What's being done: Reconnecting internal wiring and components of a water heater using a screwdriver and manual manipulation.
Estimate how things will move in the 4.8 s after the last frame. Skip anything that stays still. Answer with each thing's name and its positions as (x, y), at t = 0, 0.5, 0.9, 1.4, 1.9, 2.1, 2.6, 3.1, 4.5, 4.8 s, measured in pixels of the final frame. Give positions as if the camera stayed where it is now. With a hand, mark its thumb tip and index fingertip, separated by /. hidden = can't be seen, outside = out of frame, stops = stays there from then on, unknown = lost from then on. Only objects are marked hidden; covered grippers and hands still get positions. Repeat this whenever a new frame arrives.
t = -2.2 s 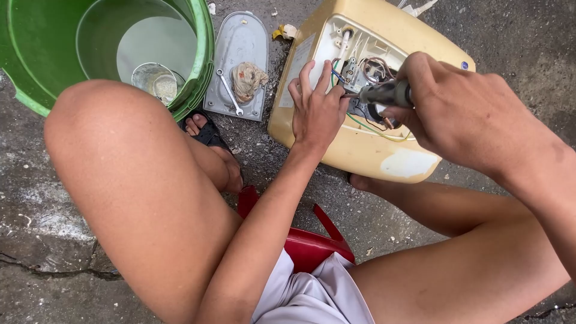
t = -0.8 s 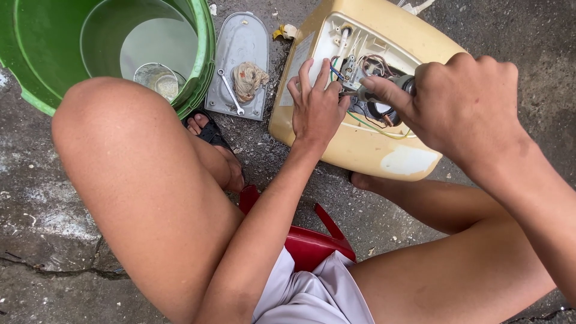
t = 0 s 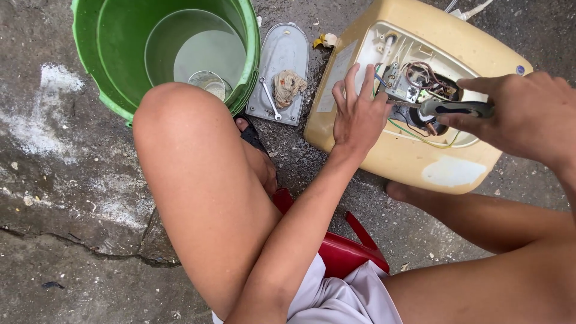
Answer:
gray and navy handled screwdriver: (430, 108) (449, 139) (518, 142) (527, 156) (516, 156) (513, 150) (501, 151) (497, 161) (425, 114) (374, 63)
crumpled stained beige rag: (288, 87) (288, 87) (296, 82) (296, 40) (289, 37) stops
small black cable clamp: hidden hidden hidden hidden hidden hidden (288, 74) (371, 32) (362, 32) (333, 77)
left hand: (391, 107)/(381, 101) (412, 83)/(414, 89) (297, 88)/(282, 64) (308, 21)/(292, 1) (291, 87)/(287, 80) (285, 99)/(278, 98) (292, 79)/(291, 81) (372, 40)/(363, 32) (361, 39)/(358, 26) (336, 82)/(331, 76)
right hand: (442, 119)/(465, 82) (443, 149)/(436, 123) (507, 151)/(525, 115) (515, 167)/(533, 128) (503, 168)/(520, 131) (501, 159)/(516, 126) (490, 163)/(503, 130) (486, 177)/(499, 139) (402, 108)/(411, 115) (375, 65)/(385, 72)

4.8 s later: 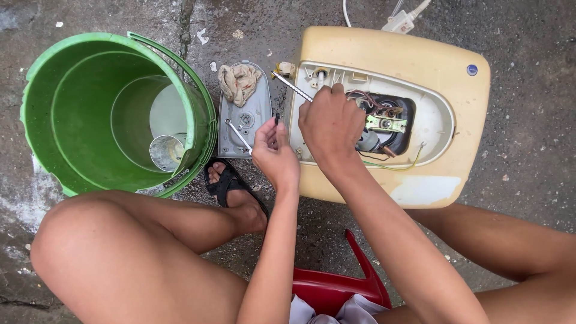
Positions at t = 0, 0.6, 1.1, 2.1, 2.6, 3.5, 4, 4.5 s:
gray and navy handled screwdriver: (311, 100) (315, 103) (315, 114) (320, 116) (323, 119) (404, 192) (422, 234) (413, 232)
small black cable clamp: (276, 120) (280, 131) (295, 90) (323, 86) (319, 85) (320, 86) (320, 86) (315, 83)
left hand: (280, 124)/(275, 118) (281, 137)/(275, 131) (294, 94)/(290, 83) (317, 85)/(318, 81) (325, 84)/(320, 78) (325, 85)/(317, 84) (318, 83)/(308, 84) (238, 153)/(236, 151)
right hand: (312, 102)/(324, 106) (316, 106)/(325, 112) (307, 101)/(321, 103) (312, 113)/(318, 104) (315, 121)/(318, 106) (367, 184)/(377, 173) (385, 222)/(388, 214) (377, 223)/(377, 212)

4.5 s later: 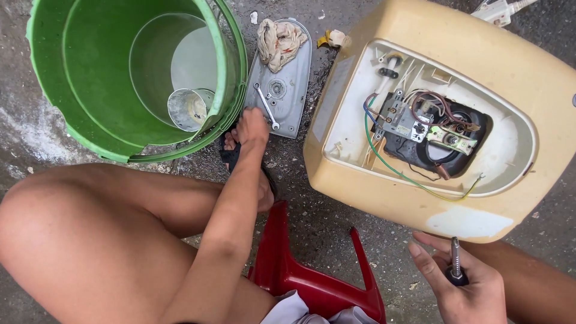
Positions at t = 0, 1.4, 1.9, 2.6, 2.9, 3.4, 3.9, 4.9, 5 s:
gray and navy handled screwdriver: (456, 274) (568, 244) (558, 205) (570, 200) (561, 195) (555, 198) outside outside outside
small metal screw: hidden (337, 84) (475, 194) (522, 191) (505, 178) (518, 161) (494, 103) outside outside
left hand: (263, 124)/(261, 122) (321, 73)/(322, 83) (471, 205)/(472, 185) (503, 187)/(537, 179) (501, 176)/(508, 169) (523, 164)/(514, 143) (495, 96)/(485, 83) (521, 101)/outside (421, 106)/(416, 46)
right hand: (414, 252)/(415, 238) (554, 251)/(527, 253) (558, 229)/(541, 186) (566, 209)/(545, 173) (568, 211)/(543, 177) (540, 203)/(545, 176) outside outside outside

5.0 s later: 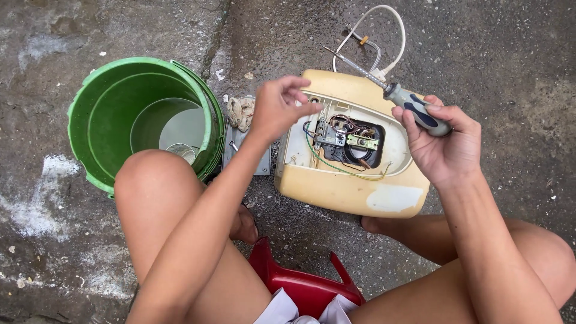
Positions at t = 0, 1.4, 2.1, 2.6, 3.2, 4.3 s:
gray and navy handled screwdriver: (393, 91) (381, 102) (367, 86) (352, 82) (337, 85) (346, 100)
small metal screw: (328, 50) (320, 98) (312, 96) (297, 99) (294, 96) (296, 107)
left hand: (319, 107)/(310, 82) (326, 119)/(318, 102) (315, 118)/(315, 104) (314, 119)/(316, 105) (316, 122)/(316, 105) (315, 117)/(316, 105)
right hand: (427, 112)/(429, 103) (413, 104)/(417, 94) (398, 82)/(397, 68) (376, 73)/(379, 61) (355, 81)/(365, 61) (331, 93)/(334, 93)

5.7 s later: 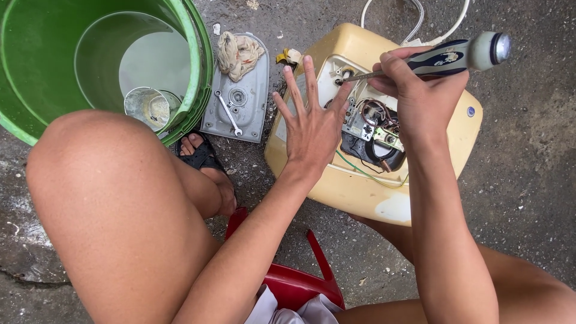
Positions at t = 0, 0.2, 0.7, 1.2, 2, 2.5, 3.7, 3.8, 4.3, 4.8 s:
gray and navy handled screwdriver: (405, 67) (404, 63) (389, 60) (393, 49) (387, 49) (414, 67) (414, 70) (420, 73) (429, 61) (425, 65)
left hand: (347, 104)/(353, 73) (348, 104)/(353, 73) (347, 106)/(351, 73) (340, 98)/(338, 81) (354, 78)/(350, 75) (394, 96)/(407, 52) (406, 110)/(424, 55) (412, 102)/(411, 66) (416, 84)/(418, 71) (413, 96)/(418, 76)
right hand: (388, 55)/(390, 62) (382, 54)/(385, 59) (363, 53)/(368, 55) (358, 47)/(368, 53) (413, 43)/(456, 22) (400, 27)/(462, 9) (403, 43)/(451, 68) (399, 38)/(457, 79) (402, 72)/(454, 48) (398, 53)/(459, 70)

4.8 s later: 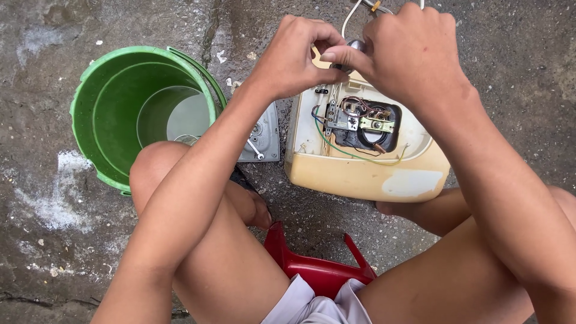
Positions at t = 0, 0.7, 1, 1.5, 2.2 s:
gray and navy handled screwdriver: (347, 56) (340, 55) (344, 62) (346, 65) (340, 66)
left hand: (345, 78)/(341, 64) (338, 81)/(326, 67) (353, 87)/(336, 68) (351, 91)/(338, 62) (344, 83)/(354, 67)
right hand: (324, 54)/(381, 52) (356, 60)/(355, 39) (318, 55)/(379, 59) (318, 58)/(377, 61) (333, 88)/(345, 33)

